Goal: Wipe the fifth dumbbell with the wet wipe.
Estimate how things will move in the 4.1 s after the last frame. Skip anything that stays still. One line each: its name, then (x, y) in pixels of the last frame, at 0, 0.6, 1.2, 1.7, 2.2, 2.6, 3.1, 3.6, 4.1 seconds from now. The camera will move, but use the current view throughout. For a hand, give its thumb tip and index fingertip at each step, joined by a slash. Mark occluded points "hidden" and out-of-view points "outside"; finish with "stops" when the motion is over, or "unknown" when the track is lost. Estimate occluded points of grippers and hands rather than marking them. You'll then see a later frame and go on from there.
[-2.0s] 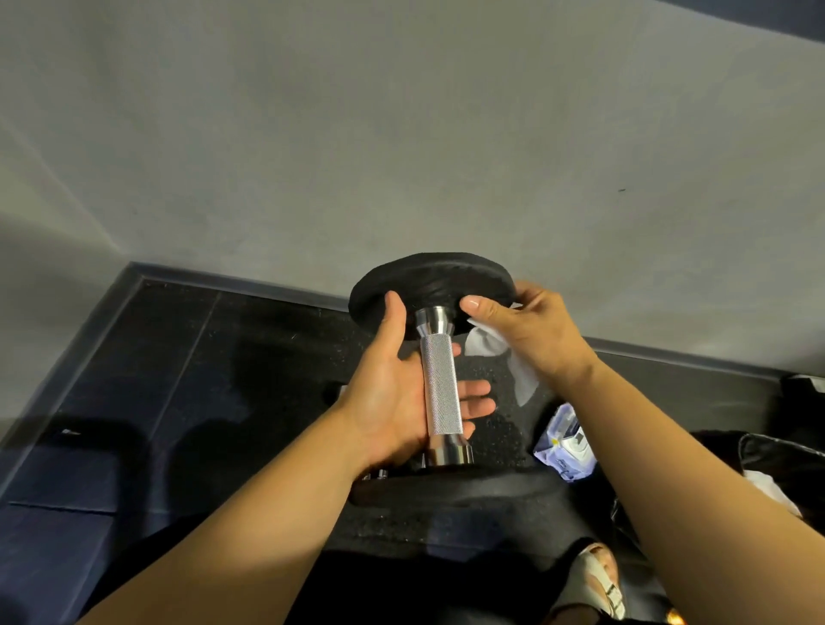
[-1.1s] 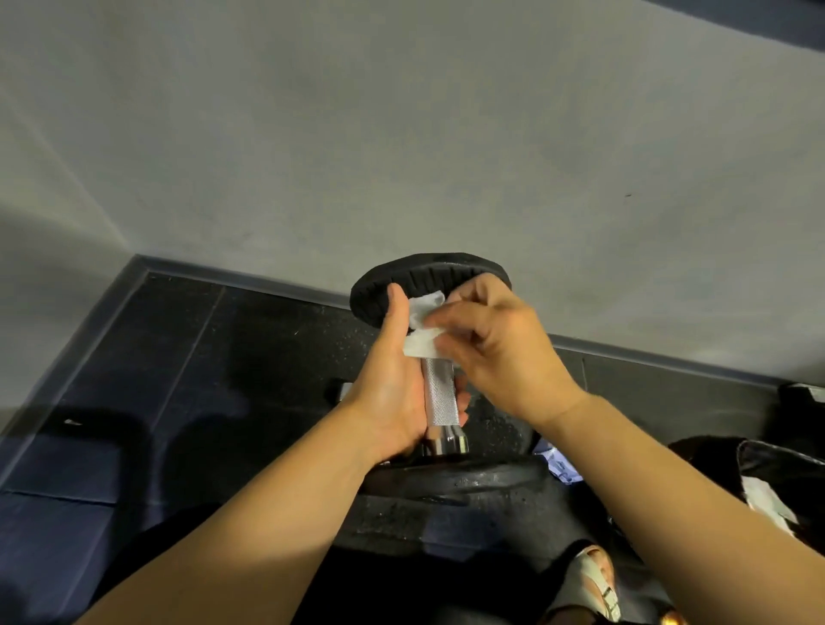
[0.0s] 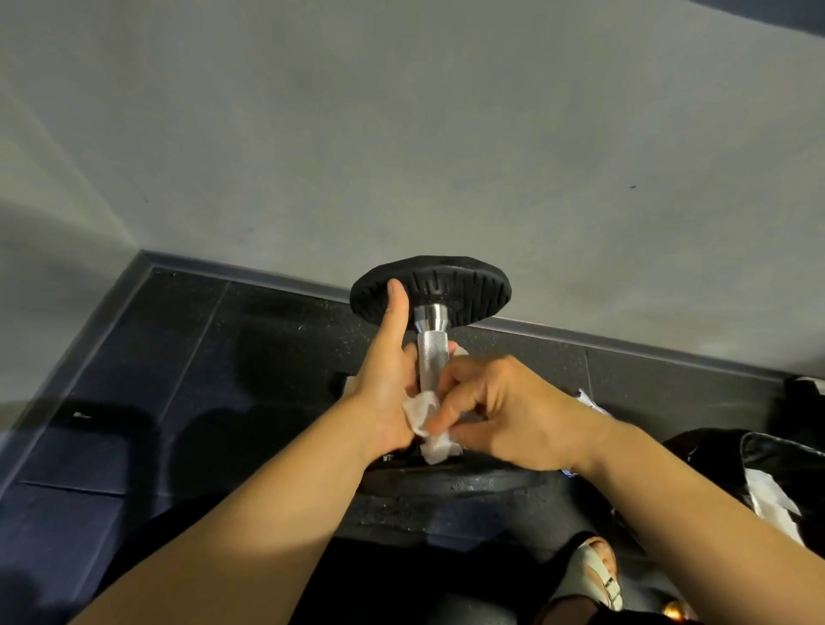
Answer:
black 2 kg dumbbell with chrome handle: (434, 378) (443, 368) (438, 370) (427, 365) (436, 374) (426, 365) (407, 363) (405, 366) (395, 364)
white wet wipe: (429, 423) (509, 329) (485, 334) (421, 386) (425, 320) (438, 418) (423, 423) (448, 369) (440, 412)
left hand: (405, 284)/(476, 351) (412, 281)/(476, 343) (409, 281)/(474, 335) (398, 276)/(471, 336) (403, 276)/(470, 315) (445, 314)/(460, 340) (435, 299)/(428, 323) (444, 318)/(420, 334) (439, 317)/(413, 340)
right hand: (445, 432)/(424, 430) (476, 279)/(479, 280) (487, 302)/(480, 303) (434, 412)/(415, 413) (447, 328)/(424, 330) (452, 405)/(431, 409) (423, 411)/(424, 400) (440, 369)/(442, 363) (425, 405)/(431, 396)

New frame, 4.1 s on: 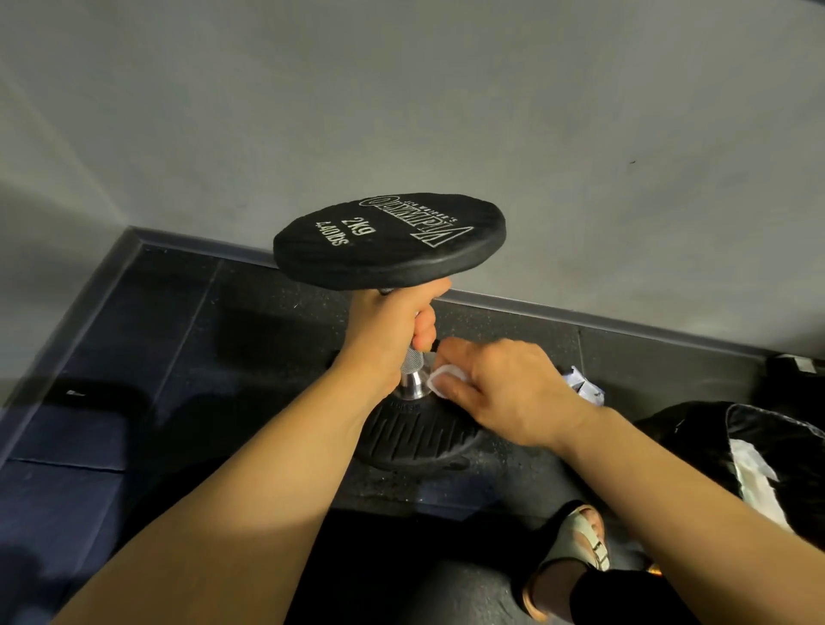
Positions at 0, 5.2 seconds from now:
white wet wipe: (446, 379) (429, 366)
right hand: (432, 372)/(437, 365) (407, 317)/(419, 317)

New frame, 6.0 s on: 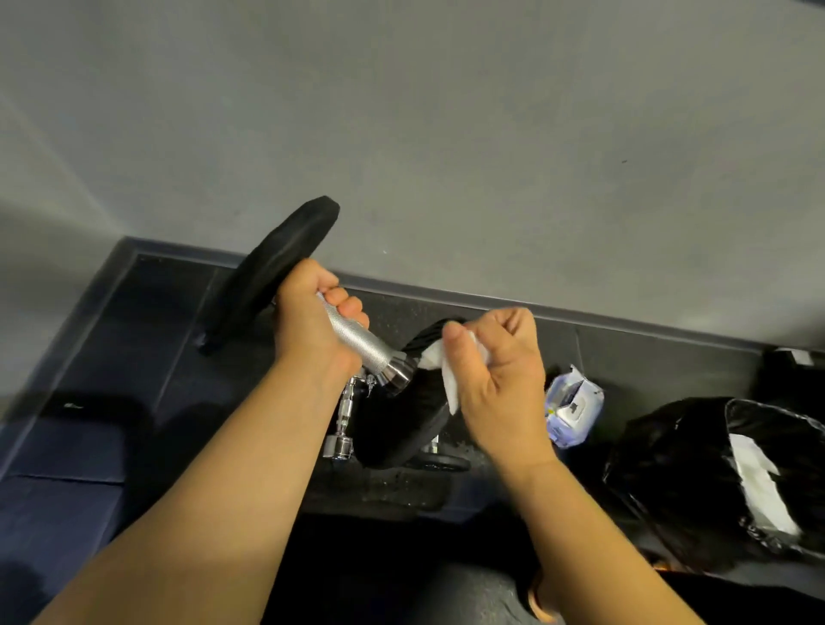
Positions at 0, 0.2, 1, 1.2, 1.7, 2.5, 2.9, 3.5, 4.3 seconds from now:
black 2 kg dumbbell with chrome handle: (342, 329) (341, 325) (354, 300) (347, 312) (324, 310) (335, 323) (321, 319) (315, 324) (335, 324)
white wet wipe: (447, 362) (452, 336) (485, 297) (470, 317) (424, 336) (437, 246) (423, 362) (365, 283) (438, 363)
left hand: (341, 282)/(311, 305) (337, 278)/(307, 304) (356, 240)/(346, 271) (345, 263)/(333, 289) (323, 272)/(312, 294) (342, 295)/(342, 291) (332, 291)/(325, 298) (333, 288)/(342, 299) (347, 294)/(336, 309)
right hand: (451, 323)/(435, 365) (449, 290)/(436, 330) (437, 288)/(441, 298) (445, 303)/(432, 317) (419, 357)/(413, 338) (445, 281)/(437, 276) (401, 403)/(397, 403) (360, 321)/(358, 329) (433, 375)/(438, 376)

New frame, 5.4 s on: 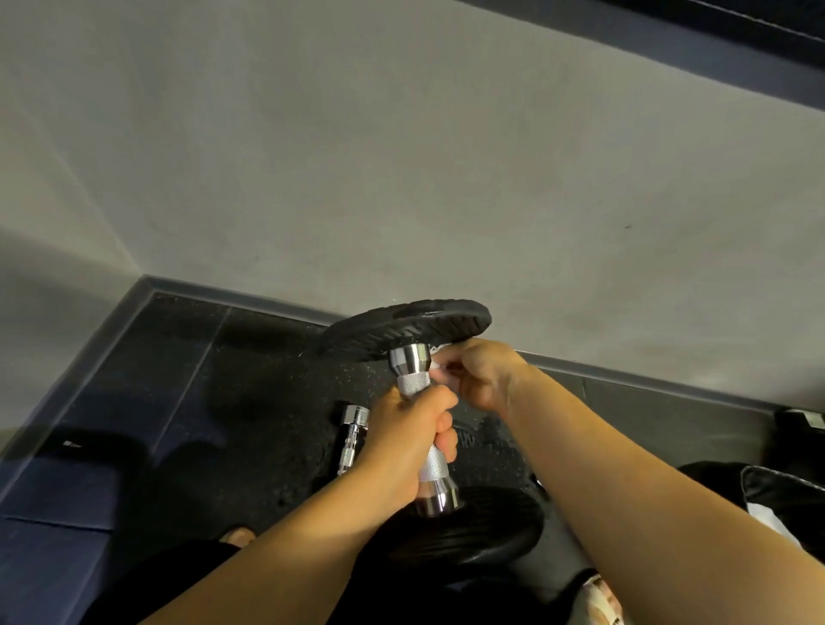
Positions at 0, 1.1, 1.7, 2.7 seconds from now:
white wet wipe: (438, 353) (445, 361) (427, 342) (453, 368)
left hand: (454, 401)/(447, 399) (453, 404)/(443, 405) (444, 398)/(427, 411) (459, 401)/(450, 403)
right hand: (430, 369)/(436, 354) (440, 382)/(439, 360) (428, 342)/(428, 327) (451, 392)/(448, 375)

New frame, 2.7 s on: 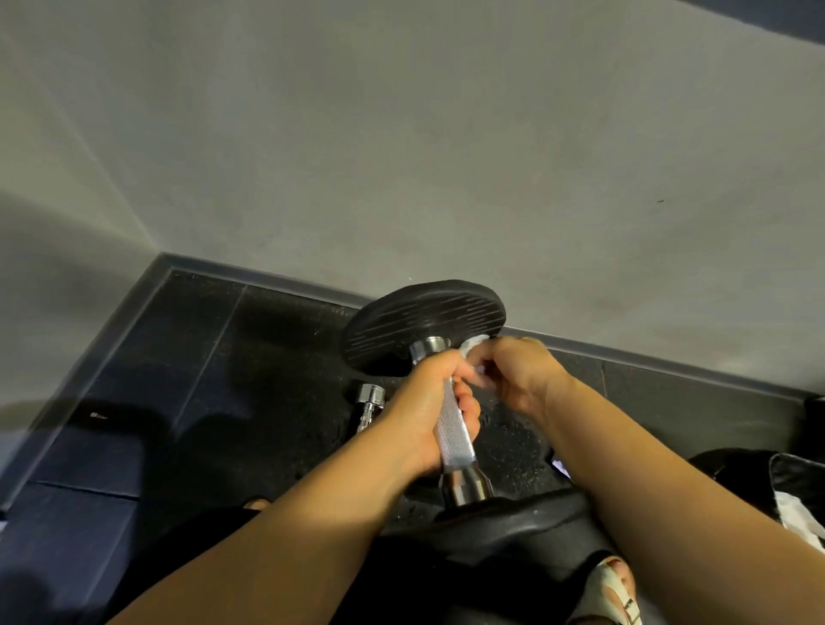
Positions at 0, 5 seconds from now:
white wet wipe: (473, 347) (454, 352)
right hand: (470, 371)/(468, 354) (456, 353)/(438, 343)

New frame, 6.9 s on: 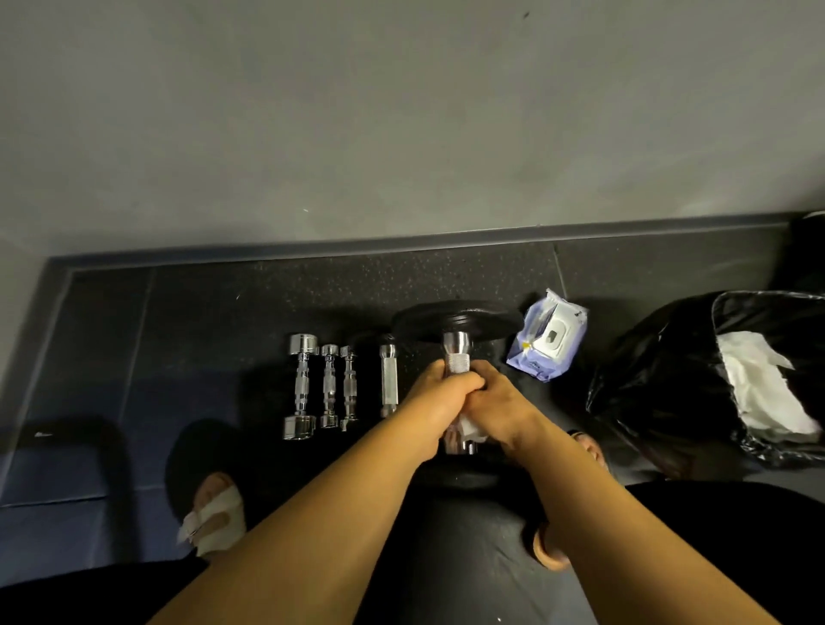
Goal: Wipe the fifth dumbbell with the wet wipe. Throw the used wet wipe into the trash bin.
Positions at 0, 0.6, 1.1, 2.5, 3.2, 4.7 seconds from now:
black 2 kg dumbbell with chrome handle: (459, 393) (480, 365) (478, 376) (490, 401) (490, 401) hidden
white wet wipe: (470, 429) hidden hidden (484, 333) hidden outside
left hand: (481, 378)/(474, 364) (493, 352)/(486, 350) (488, 364)/(482, 365) (494, 327)/(493, 308) (387, 280)/(427, 293) outside
right hand: (448, 395)/(446, 372) (463, 370)/(467, 362) (471, 358)/(449, 352) (475, 274)/(465, 294) (370, 299)/(349, 272) outside

